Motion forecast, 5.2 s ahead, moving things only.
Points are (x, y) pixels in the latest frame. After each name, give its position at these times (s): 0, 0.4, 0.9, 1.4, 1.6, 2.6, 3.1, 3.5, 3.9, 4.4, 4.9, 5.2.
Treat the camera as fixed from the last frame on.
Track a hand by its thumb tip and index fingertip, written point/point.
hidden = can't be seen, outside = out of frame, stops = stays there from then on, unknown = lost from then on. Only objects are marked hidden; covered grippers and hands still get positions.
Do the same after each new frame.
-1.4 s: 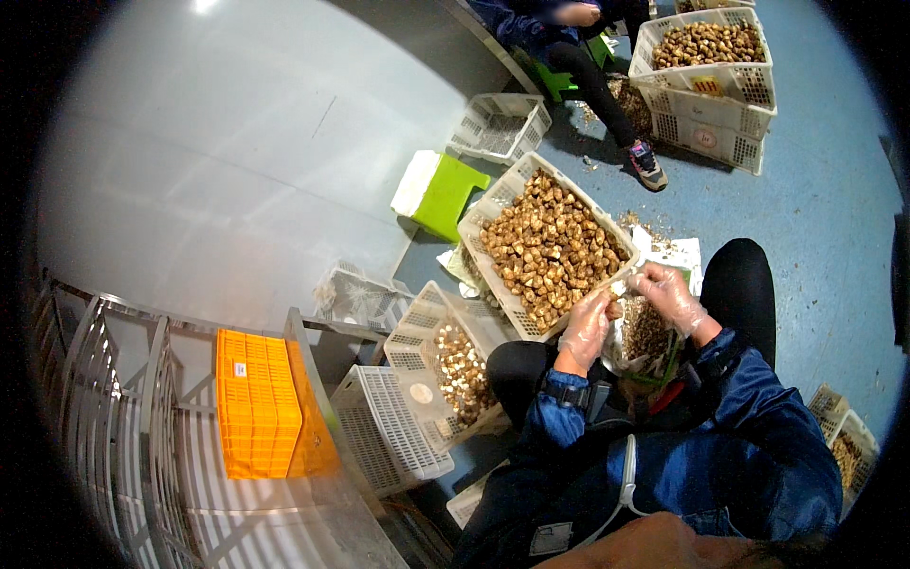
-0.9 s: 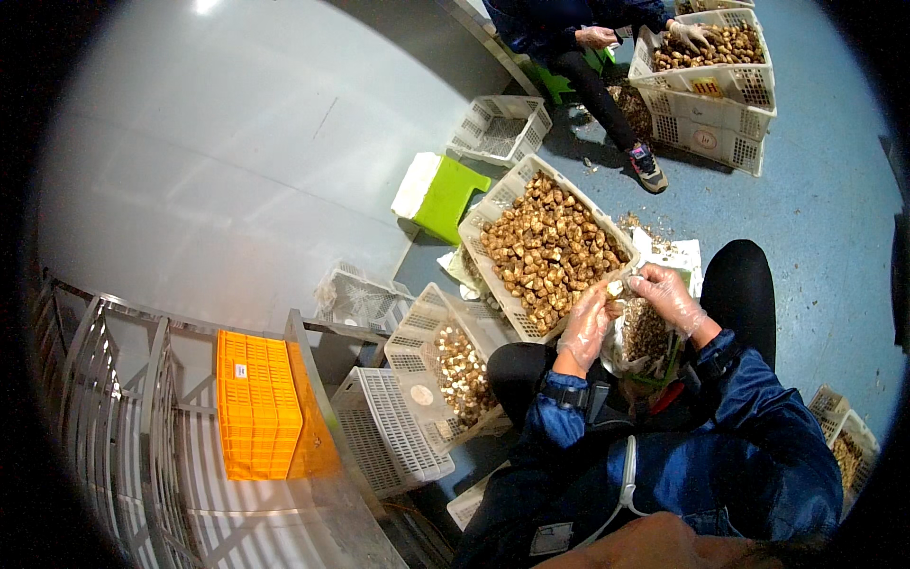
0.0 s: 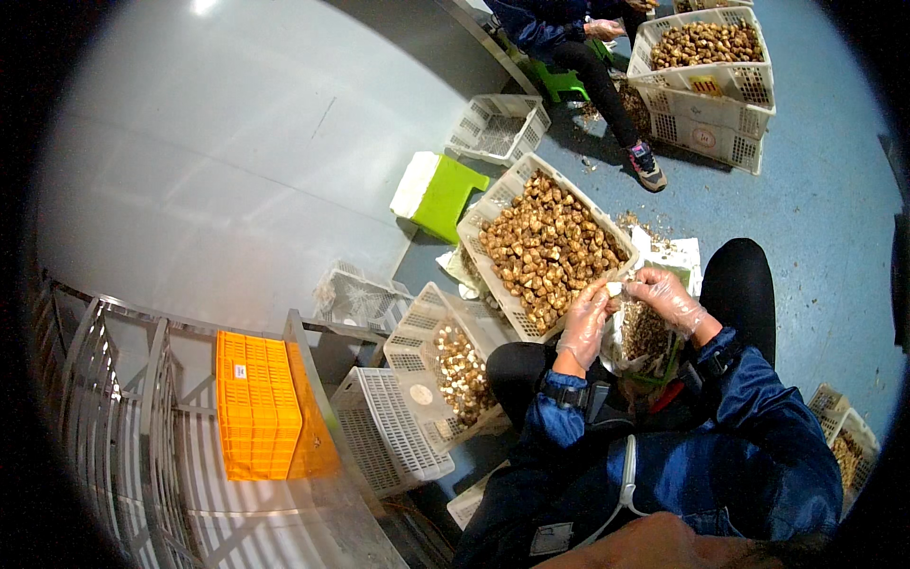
small paring knife: (624, 282) (623, 283) (628, 274) (625, 277) (628, 275) hidden hidden (641, 265) (644, 263) (648, 265) (624, 269) (624, 274)
handful of small brown bulbs: (611, 297) (613, 297) (612, 294) (612, 293) (615, 297) hidden hidden (580, 295) hidden hidden hidden hidden
handful of small brown bulbs: hidden hidden hidden hidden hidden hidden hidden hidden hidden (616, 260) (614, 279) (613, 285)
left hand: (604, 290)/(607, 279) (604, 290)/(608, 279) (601, 287)/(608, 275) (605, 291)/(606, 281) (601, 290)/(608, 278) (609, 295)/(622, 288) (607, 293)/(623, 289) (556, 275)/(579, 274) (602, 266)/(605, 261) (618, 254)/(618, 244) (610, 282)/(608, 272) (609, 286)/(609, 277)
right hand: (628, 287)/(642, 297) (627, 288)/(637, 296) (632, 277)/(640, 288) (628, 286)/(634, 293) (631, 283)/(635, 291) (631, 284)/(628, 285) (637, 270)/(636, 272) (642, 269)/(652, 280) (647, 268)/(654, 280) (653, 273)/(652, 275) (635, 283)/(638, 287) (632, 280)/(637, 287)

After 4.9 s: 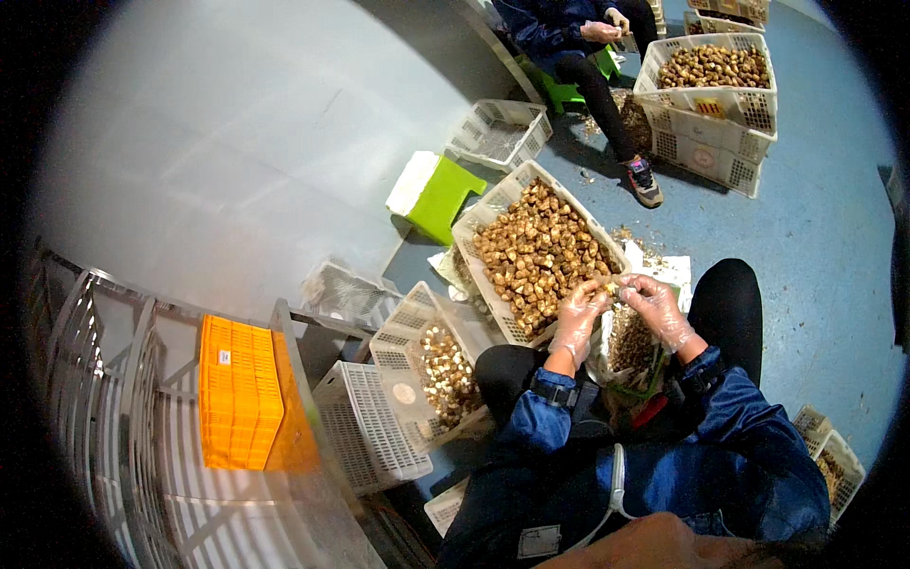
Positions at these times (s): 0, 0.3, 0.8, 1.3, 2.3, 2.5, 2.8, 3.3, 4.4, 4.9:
small paring knife: (619, 282) (618, 287) (622, 284) (619, 283) (622, 283) (623, 282) (623, 287) (615, 291) (638, 273) (624, 277)
handful of small brown bulbs: (607, 290) (606, 296) (610, 301) (608, 297) (609, 302) (608, 302) (612, 305) (607, 309) hidden hidden
left hand: (603, 293)/(602, 283) (602, 297)/(602, 288) (597, 293)/(600, 283) (601, 296)/(606, 284) (599, 294)/(611, 291) (596, 290)/(609, 285) (610, 296)/(613, 288) (597, 294)/(613, 298) (560, 288)/(559, 281) (590, 277)/(590, 269)
right hand: (629, 295)/(631, 300) (625, 293)/(630, 300) (626, 293)/(630, 300) (624, 288)/(628, 298) (626, 291)/(629, 298) (627, 290)/(634, 300) (628, 294)/(630, 299) (619, 297)/(630, 304) (644, 279)/(648, 289) (629, 289)/(636, 294)

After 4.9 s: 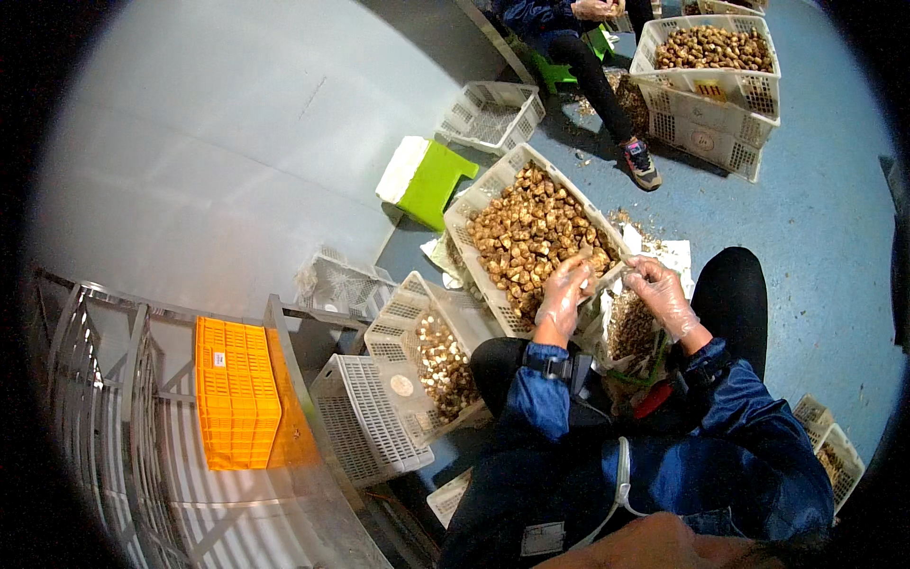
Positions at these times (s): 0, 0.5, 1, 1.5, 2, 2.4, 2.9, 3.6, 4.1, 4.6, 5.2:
small paring knife: (624, 265) (619, 275) (616, 280) (619, 275) (622, 273) (619, 274) (617, 278) (618, 273) (634, 262) (642, 258) (644, 263)
handful of small brown bulbs: (591, 270) (601, 288) (602, 292) (602, 294) (606, 292) (603, 297) (603, 298) (606, 299) (585, 295) (405, 369) hidden
left hand: (588, 265)/(588, 256) (596, 288)/(597, 280) (593, 286)/(594, 281) (593, 283)/(595, 275) (602, 287)/(606, 279) (595, 283)/(605, 288) (589, 280)/(605, 285) (599, 284)/(608, 291) (574, 275)/(592, 273) (385, 370)/(388, 355) (424, 350)/(432, 341)
right hand: (630, 277)/(637, 283) (625, 284)/(625, 286) (623, 286)/(626, 292) (625, 285)/(622, 279) (627, 281)/(630, 287) (625, 282)/(622, 282) (624, 283)/(623, 284) (626, 282)/(627, 285) (641, 267)/(644, 278) (647, 263)/(653, 274) (650, 261)/(659, 270)

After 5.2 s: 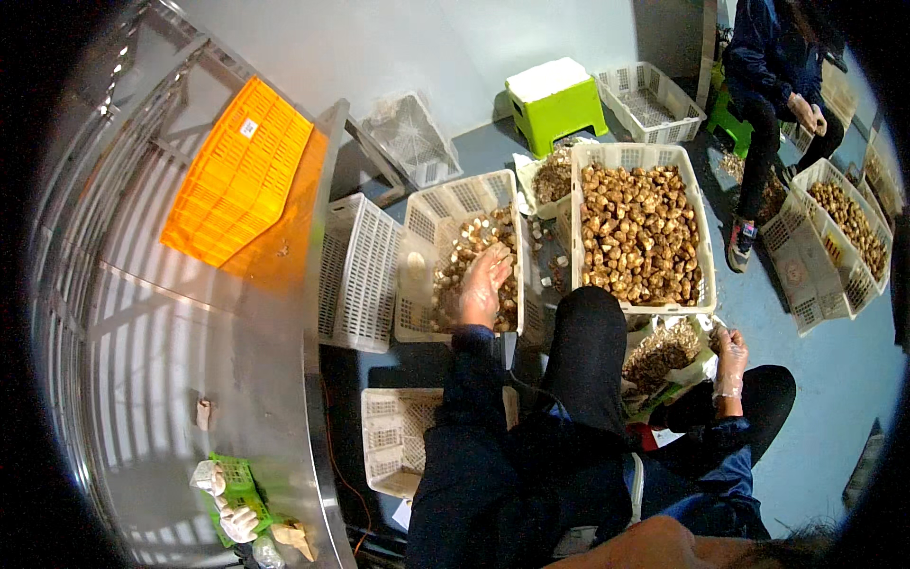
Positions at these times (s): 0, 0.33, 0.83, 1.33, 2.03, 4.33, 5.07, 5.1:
left hand: (488, 250)/(495, 248) (490, 229)/(497, 227) (583, 148)/(596, 137) (566, 242)/(563, 248) (550, 255)/(542, 238) (642, 296)/(636, 294) (678, 333)/(684, 326) (676, 335)/(681, 329)
right hand: (721, 329)/(721, 340) (714, 329)/(715, 341) (714, 326)/(713, 339) (758, 332)/(754, 341) (800, 390)/(796, 392) (689, 349)/(688, 334) (685, 345)/(682, 341) (684, 346)/(682, 342)

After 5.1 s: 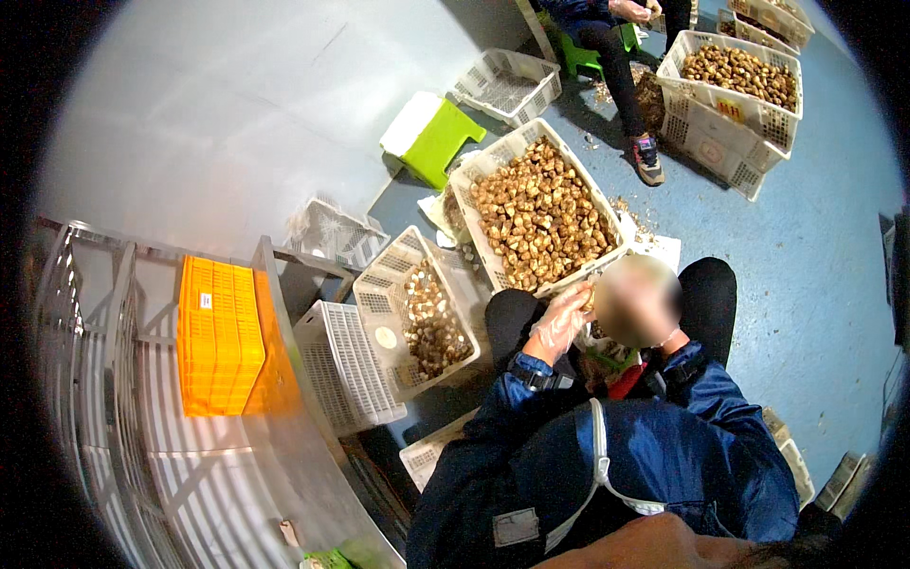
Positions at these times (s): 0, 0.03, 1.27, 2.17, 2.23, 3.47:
right hand: (620, 287)/(617, 284) (620, 288)/(617, 285) (610, 298)/(615, 306) stops

